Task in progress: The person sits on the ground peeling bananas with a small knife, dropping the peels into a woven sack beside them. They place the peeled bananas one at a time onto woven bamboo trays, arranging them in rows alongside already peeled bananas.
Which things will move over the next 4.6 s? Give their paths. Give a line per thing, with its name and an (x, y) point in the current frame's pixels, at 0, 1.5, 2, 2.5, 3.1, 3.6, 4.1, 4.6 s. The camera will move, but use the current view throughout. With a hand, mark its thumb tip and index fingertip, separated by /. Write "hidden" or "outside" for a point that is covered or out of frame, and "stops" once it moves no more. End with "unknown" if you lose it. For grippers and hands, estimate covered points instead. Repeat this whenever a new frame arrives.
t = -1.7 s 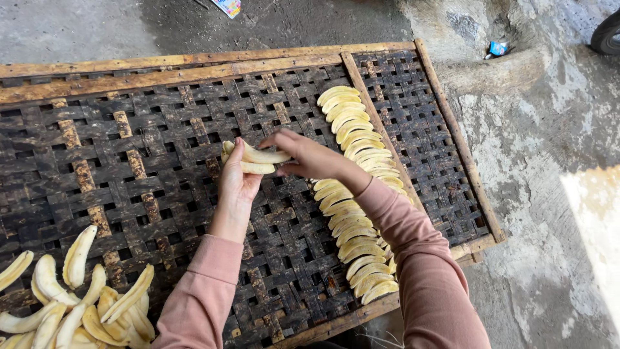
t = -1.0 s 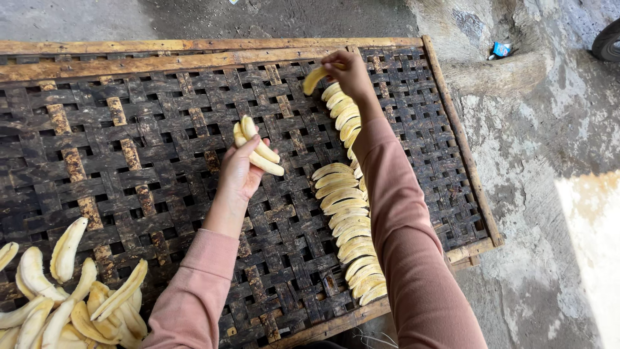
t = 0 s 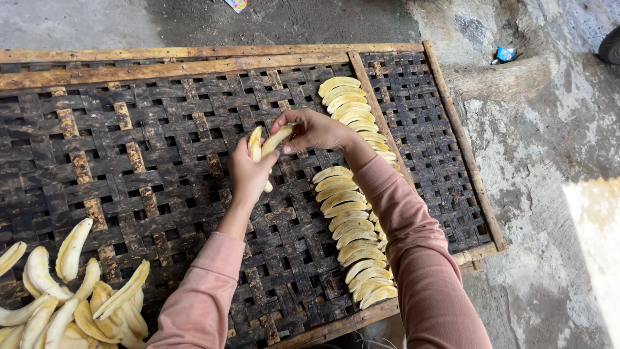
peeled banana slice: (339, 82) (325, 72) (334, 74) stops
peeled banana slice: (276, 139) (291, 132) (291, 132) (302, 84) (328, 63) (335, 66) stops
peeled banana slice: (255, 141) (239, 115) (241, 117) (230, 120) (243, 121) (250, 122) (277, 69) (286, 68)
peeled banana slice: (265, 182) (252, 149) (252, 155) (247, 160) (256, 160) (259, 163) stops
left hand: (277, 152)/(263, 142) (243, 131)/(241, 120) (252, 130)/(244, 123) (246, 130)/(237, 125) (256, 129)/(256, 121) (259, 137)/(256, 128) (252, 144)/(249, 134) (254, 140)/(249, 127)
right hand: (285, 150)/(273, 134) (330, 54)/(326, 53) (308, 82)/(305, 74) (314, 82)/(307, 73) (349, 64)/(331, 46) (262, 134)/(259, 126) (288, 59)/(286, 57) (290, 68)/(292, 56)

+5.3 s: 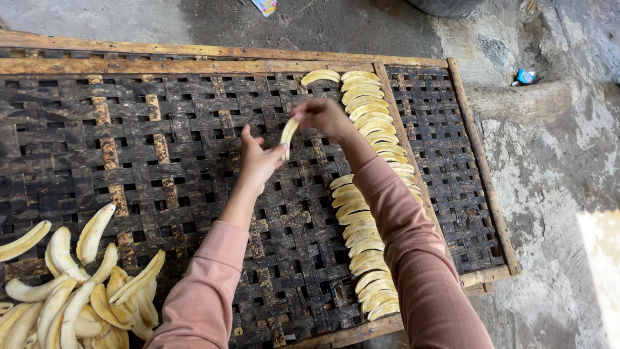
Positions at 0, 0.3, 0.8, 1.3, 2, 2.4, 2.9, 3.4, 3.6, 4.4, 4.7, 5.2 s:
peeled banana slice: (289, 133) (316, 85) (321, 84) stops
peeled banana slice: hidden hidden hidden hidden hidden hidden hidden hidden (196, 330) (338, 182) stops
peeled banana slice: hidden hidden hidden hidden hidden hidden hidden hidden hidden (282, 156) (295, 156) (311, 166)
peeled banana slice: hidden hidden hidden hidden hidden hidden hidden hidden (172, 303) (282, 180) (295, 175) (285, 173)
peeled banana slice: hidden hidden hidden hidden hidden hidden hidden hidden (134, 286) (266, 153) (283, 155) (274, 158)
left hand: (283, 146)/(244, 124) (274, 137)/(242, 118) (255, 141)/(230, 115) outside outside outside outside (95, 324)/(143, 306) (157, 276)/(185, 264) (281, 161)/(288, 153) (294, 170)/(299, 156) (290, 169)/(292, 164)
right hand: (297, 116)/(292, 113) (329, 77)/(334, 73) (372, 82)/(385, 69) (322, 288)/(330, 251) outside outside/(21, 346) outside outside/(79, 344) (168, 312)/(169, 291) (353, 177)/(342, 170) (352, 173)/(345, 163) (306, 191)/(303, 164)

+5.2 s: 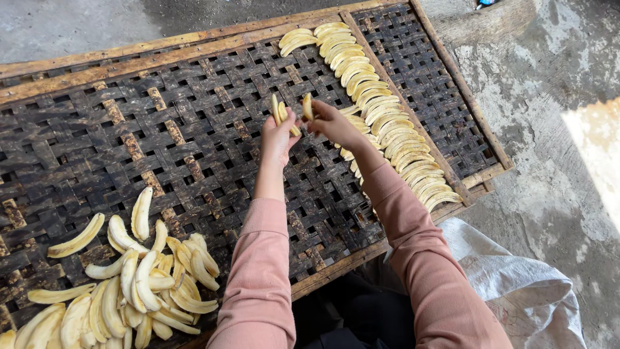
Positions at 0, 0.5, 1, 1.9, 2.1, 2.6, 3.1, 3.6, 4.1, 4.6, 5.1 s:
peeled banana slice: (308, 107) (324, 99) (325, 111) (333, 111) stops
peeled banana slice: (288, 119) (285, 119) (286, 119) (358, 96) (354, 94) (319, 112) (330, 103) hidden hidden hidden (330, 105)
peeled banana slice: (275, 109) (273, 106) (273, 107) (276, 107) (280, 107) (279, 111) (277, 108) (302, 112) (322, 99) (324, 99) (327, 98)
left hand: (292, 114)/(292, 111) (281, 114)/(282, 108) (282, 114)/(283, 107) (283, 109)/(288, 109) (287, 111)/(291, 109) (287, 114)/(291, 113) (283, 112)/(287, 110) (298, 116)/(296, 108) (258, 96)/(238, 89) (88, 245)/(64, 237) (175, 327)/(154, 327)
right hand: (310, 128)/(301, 107) (331, 97)/(329, 95) (331, 110)/(326, 107) (362, 86)/(357, 82) (359, 82)/(355, 77) (320, 101)/(308, 100) (329, 91)/(324, 88) (319, 91)/(311, 84) (317, 88)/(316, 86) (299, 86)/(295, 83) (180, 288)/(180, 243)

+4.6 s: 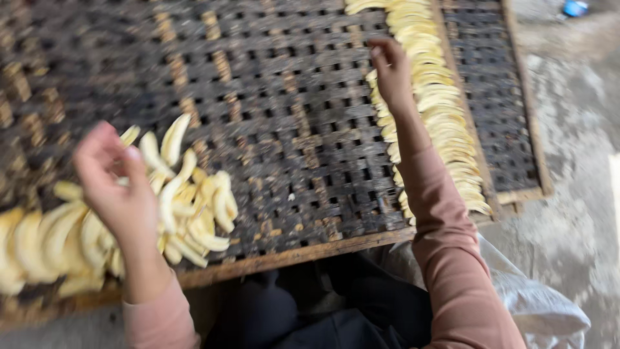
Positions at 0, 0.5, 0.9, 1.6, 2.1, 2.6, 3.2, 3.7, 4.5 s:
peeled banana slice: hidden (212, 195) (231, 198) (295, 122) (376, 57) stops
peeled banana slice: hidden hidden hidden hidden (315, 84) (306, 77) (336, 78) (372, 57) (381, 48)
peeled banana slice: hidden hidden hidden (287, 114) (312, 82) (322, 84) (322, 74) (321, 77) (347, 59)
left hand: (133, 149)/(112, 134) (193, 253)/(175, 247) (227, 243)/(190, 222) (313, 141)/(285, 111) (315, 85)/(318, 75) (331, 92)/(322, 81) (327, 88)/(322, 69) (323, 91)/(318, 73) (326, 89)/(313, 75)
right hand: (372, 45)/(368, 40) (201, 220)/(209, 176) (221, 214)/(217, 194) (295, 118)/(303, 118) (374, 50)/(368, 43) (359, 58)/(357, 48) (341, 77)/(337, 71) (384, 52)/(383, 45) (351, 58)/(348, 53)

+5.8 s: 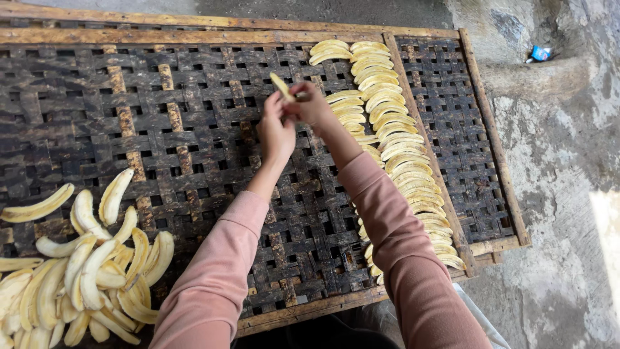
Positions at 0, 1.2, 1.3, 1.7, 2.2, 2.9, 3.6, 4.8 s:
peeled banana slice: (282, 86) (337, 87) (337, 87) (337, 87) (337, 87) (337, 87) hidden hidden
peeled banana slice: hidden (143, 259) (139, 262) (136, 255) (131, 245) (247, 153) (325, 63) (327, 62)
peeled banana slice: hidden hidden hidden hidden (130, 299) (223, 172) (270, 168) (324, 73)
peeled banana slice: hidden hidden hidden hidden hidden (206, 186) (238, 143) (265, 134)
peeled banana slice: hidden hidden hidden hidden hidden (230, 204) (260, 173) (279, 161)
left hand: (294, 113)/(280, 92) (146, 274)/(112, 266) (136, 268)/(117, 264) (91, 275)/(77, 269) (136, 314)/(103, 321) (231, 185)/(228, 172) (249, 144)/(258, 137) (278, 140)/(267, 117)
right hand: (282, 101)/(288, 93) (166, 255)/(142, 234) (149, 276)/(123, 247) (150, 284)/(141, 279) (139, 271)/(140, 254) (239, 168)/(235, 157) (334, 50)/(348, 48) (330, 62)/(330, 56)

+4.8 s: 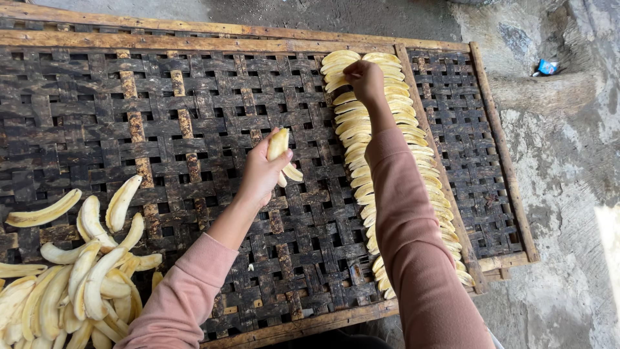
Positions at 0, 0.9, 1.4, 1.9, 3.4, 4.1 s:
peeled banana slice: (278, 144) (349, 89) (348, 95) hidden hidden hidden
peeled banana slice: (289, 171) (272, 159) (280, 156) (343, 202) (360, 319) (360, 319)
left hand: (291, 151)/(280, 128) (283, 150)/(282, 142) (270, 146)/(275, 130) (351, 248)/(336, 218) outside (144, 341)/(137, 336)
right hand: (344, 73)/(343, 67) (361, 78)/(359, 73) (355, 99)/(356, 85) (372, 232)/(364, 223) (367, 274)/(380, 264) (358, 268)/(364, 257)

